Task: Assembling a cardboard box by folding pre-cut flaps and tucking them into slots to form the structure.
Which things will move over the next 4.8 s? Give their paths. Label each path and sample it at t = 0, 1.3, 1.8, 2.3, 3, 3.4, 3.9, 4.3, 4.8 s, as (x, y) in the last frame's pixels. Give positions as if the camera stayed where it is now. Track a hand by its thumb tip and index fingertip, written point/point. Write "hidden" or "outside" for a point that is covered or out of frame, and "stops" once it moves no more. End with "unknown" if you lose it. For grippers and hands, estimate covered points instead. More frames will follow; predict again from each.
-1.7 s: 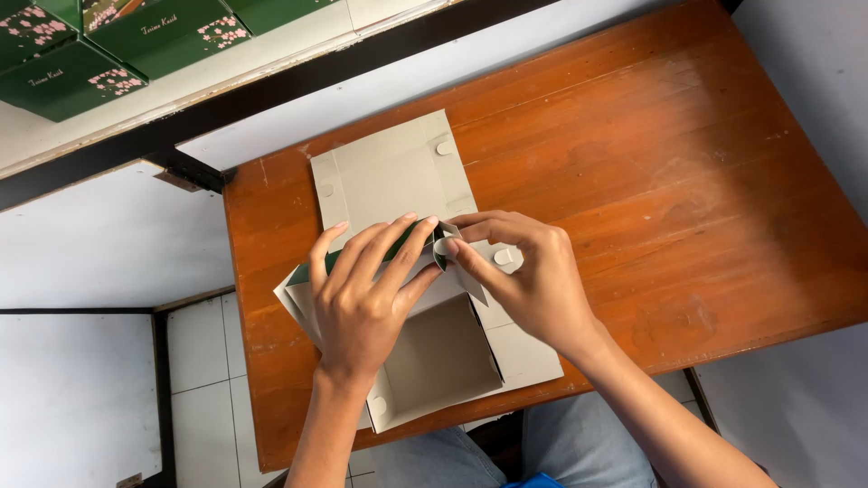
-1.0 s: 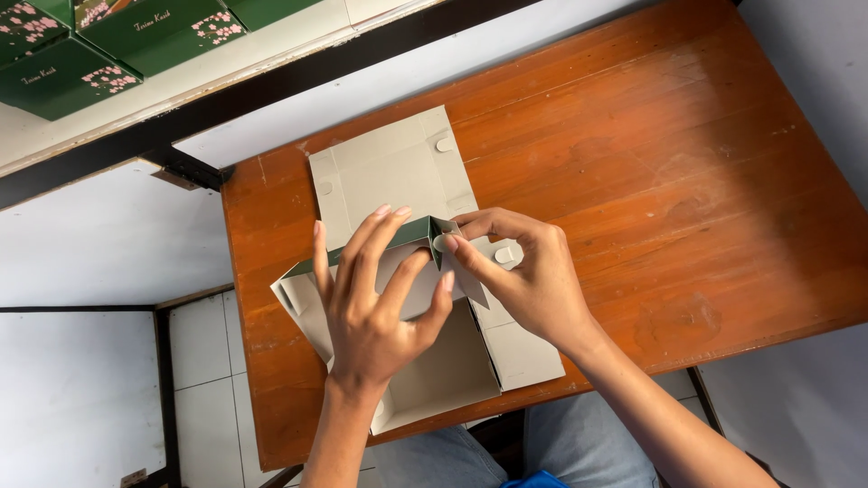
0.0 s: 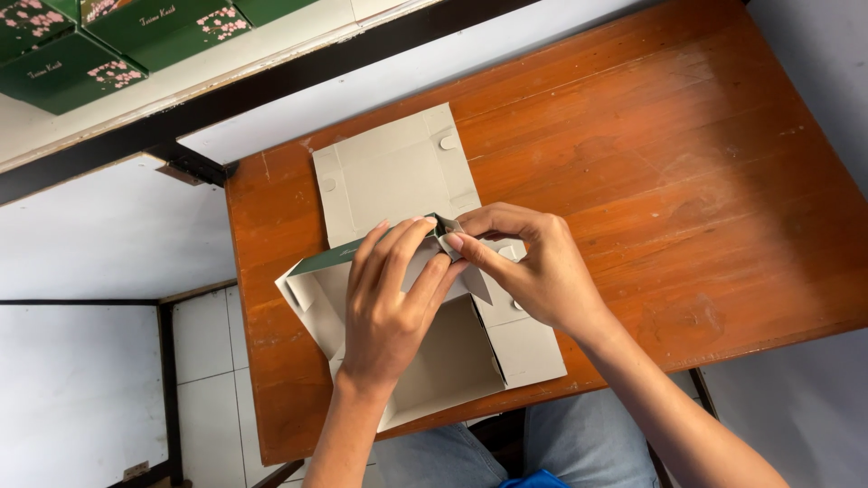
green printed cardboard box: (423, 323) (405, 331) (393, 328) (362, 343) (328, 357) (324, 361) (327, 354) (344, 344) (353, 326)
left hand: (462, 254)/(441, 261) (431, 254)/(422, 224) (315, 299)/(303, 278) (287, 310)/(288, 292) (277, 312)/(290, 312) (258, 329)/(278, 330) (271, 316)/(279, 313) (293, 308)/(256, 290) (289, 313)/(273, 303)
right hand: (451, 239)/(448, 247) (464, 239)/(451, 241) (443, 247)/(442, 216) (297, 304)/(309, 285) (294, 321)/(296, 296) (309, 318)/(312, 292) (296, 313)/(303, 295) (316, 294)/(317, 293) (316, 293)/(331, 290)

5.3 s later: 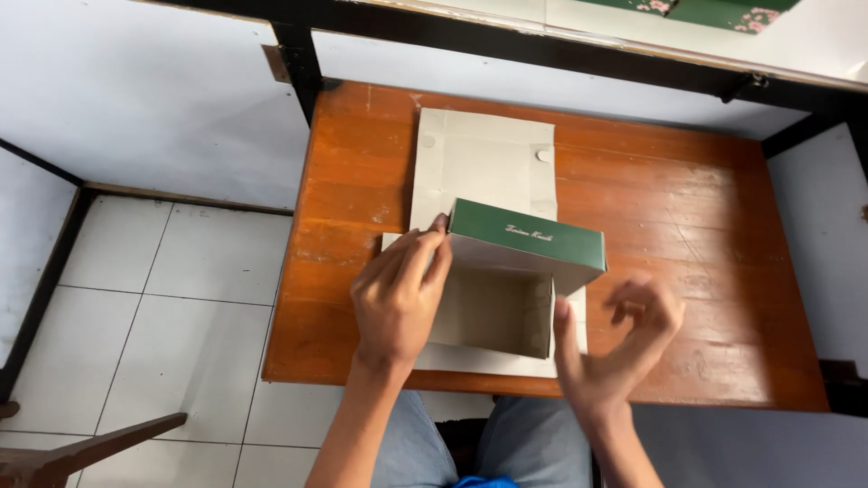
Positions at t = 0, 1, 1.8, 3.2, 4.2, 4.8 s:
green printed cardboard box: (505, 275) (489, 318) (501, 320) (496, 278) (509, 284) (511, 314)
left hand: (447, 230)/(442, 240) (406, 344)/(417, 290) (470, 353)/(417, 278) (428, 303)/(433, 294) (435, 292)/(435, 297) (442, 322)/(430, 292)
right hand: (567, 298)/(624, 291) (535, 366)/(557, 333) (565, 337)/(566, 304) (566, 172)/(599, 226) (569, 289)/(602, 227) (574, 346)/(570, 292)

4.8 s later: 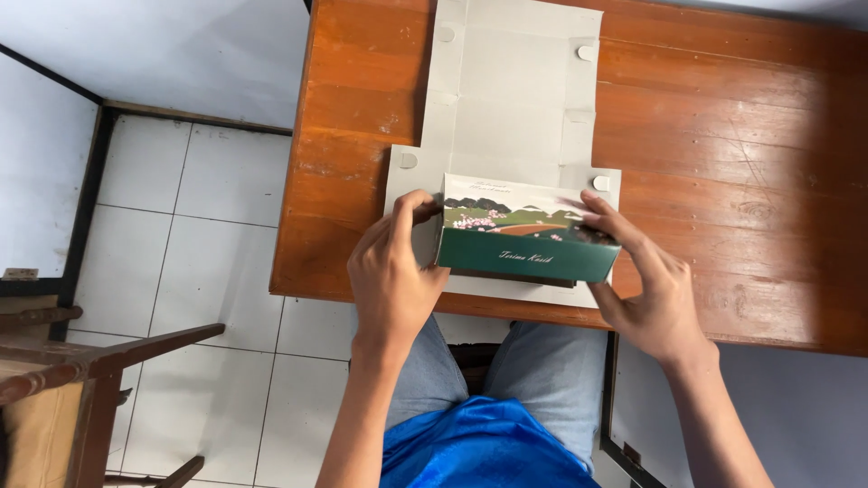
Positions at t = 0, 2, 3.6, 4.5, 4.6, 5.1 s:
green printed cardboard box: (523, 230) (534, 110) outside hidden hidden hidden
pre-cut cardboard box blank: (507, 156) (507, 156) (507, 156) (507, 156) (507, 156) (533, 145)
left hand: (447, 239)/(432, 204) (442, 162)/(416, 130) (351, 151)/(347, 120) (334, 239)/(310, 194) (338, 233)/(312, 189) (530, 283)/(539, 237)
right hand: (594, 271)/(596, 208) (578, 201)/(643, 86) outside (693, 244)/(682, 217) (684, 254)/(687, 223) (615, 292)/(656, 253)

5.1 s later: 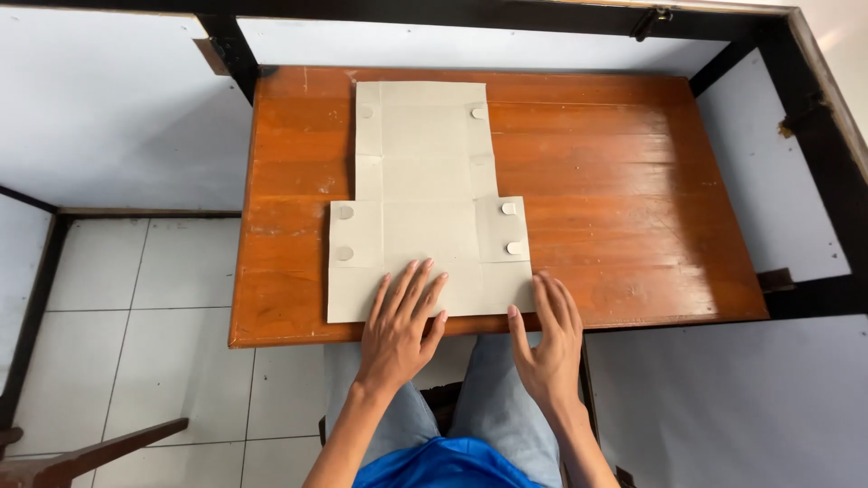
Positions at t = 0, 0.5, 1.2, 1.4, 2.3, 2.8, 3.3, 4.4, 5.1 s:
left hand: (444, 312)/(444, 273) (454, 311)/(444, 263) (448, 296)/(459, 259) (448, 297)/(458, 260) (339, 307)/(323, 275) (390, 321)/(365, 283) (365, 322)/(332, 286) (377, 328)/(334, 284) (412, 328)/(415, 293)
right hand: (514, 311)/(540, 276) (487, 318)/(515, 273) (459, 324)/(477, 272) (459, 350)/(479, 296) (394, 353)/(403, 298) (403, 340)/(403, 291) (403, 342)/(403, 291) (403, 343)/(402, 292) (424, 343)/(427, 311)

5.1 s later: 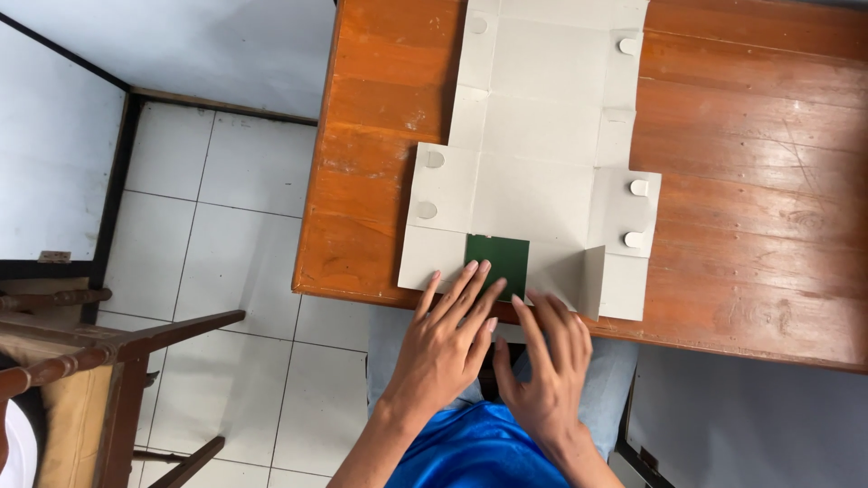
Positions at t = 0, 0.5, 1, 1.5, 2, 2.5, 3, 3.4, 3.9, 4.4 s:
pre-cut cardboard box blank: (537, 159) (540, 157) (545, 158) (546, 153) (551, 144) (542, 146) stops
left hand: (494, 319)/(502, 278) (491, 300)/(493, 246) (479, 288)/(496, 249) (522, 193)/(539, 165) (540, 196)/(553, 167) (541, 216)/(557, 171) (541, 219)/(554, 175) (541, 219)/(554, 177) (541, 219)/(555, 173) (416, 207)/(404, 179)
right hand: (502, 335)/(513, 301) (481, 343)/(497, 293) (477, 346)/(493, 299) (661, 249)/(684, 218) (691, 228)/(642, 198) (634, 200)/(595, 174) (628, 237)/(597, 199) (634, 268)/(610, 249) (630, 267)/(611, 253) (527, 313)/(513, 260)

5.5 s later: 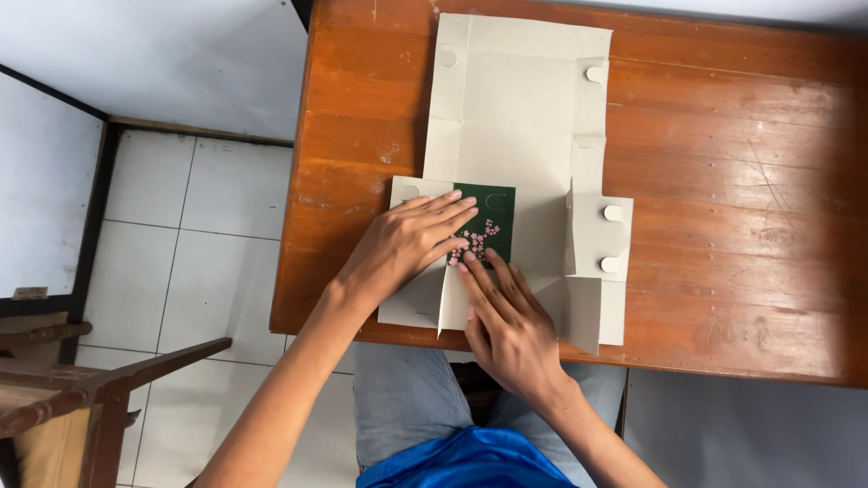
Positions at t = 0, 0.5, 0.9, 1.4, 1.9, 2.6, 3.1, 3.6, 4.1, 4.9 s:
pre-cut cardboard box blank: (511, 186) (513, 187) (513, 184) (519, 189) (518, 190) (516, 190) (515, 190) (518, 190) (521, 186) (538, 174)
left hand: (463, 242)/(477, 212) (464, 240)/(480, 191) (462, 235)/(478, 188) (420, 246)/(498, 229) (385, 282)/(426, 224) (378, 245)/(417, 226) (350, 274)/(414, 234) (448, 327)/(423, 231) (439, 265)/(478, 236) (543, 275)/(596, 236)
right hand: (479, 305)/(461, 267) (477, 306)/(449, 262) (482, 316)/(458, 272) (628, 275)/(593, 255) (644, 303)/(619, 266) (603, 336)/(600, 276) (585, 351)/(595, 275) (579, 334)/(611, 271) (600, 272)/(642, 226) (611, 271)/(627, 233)

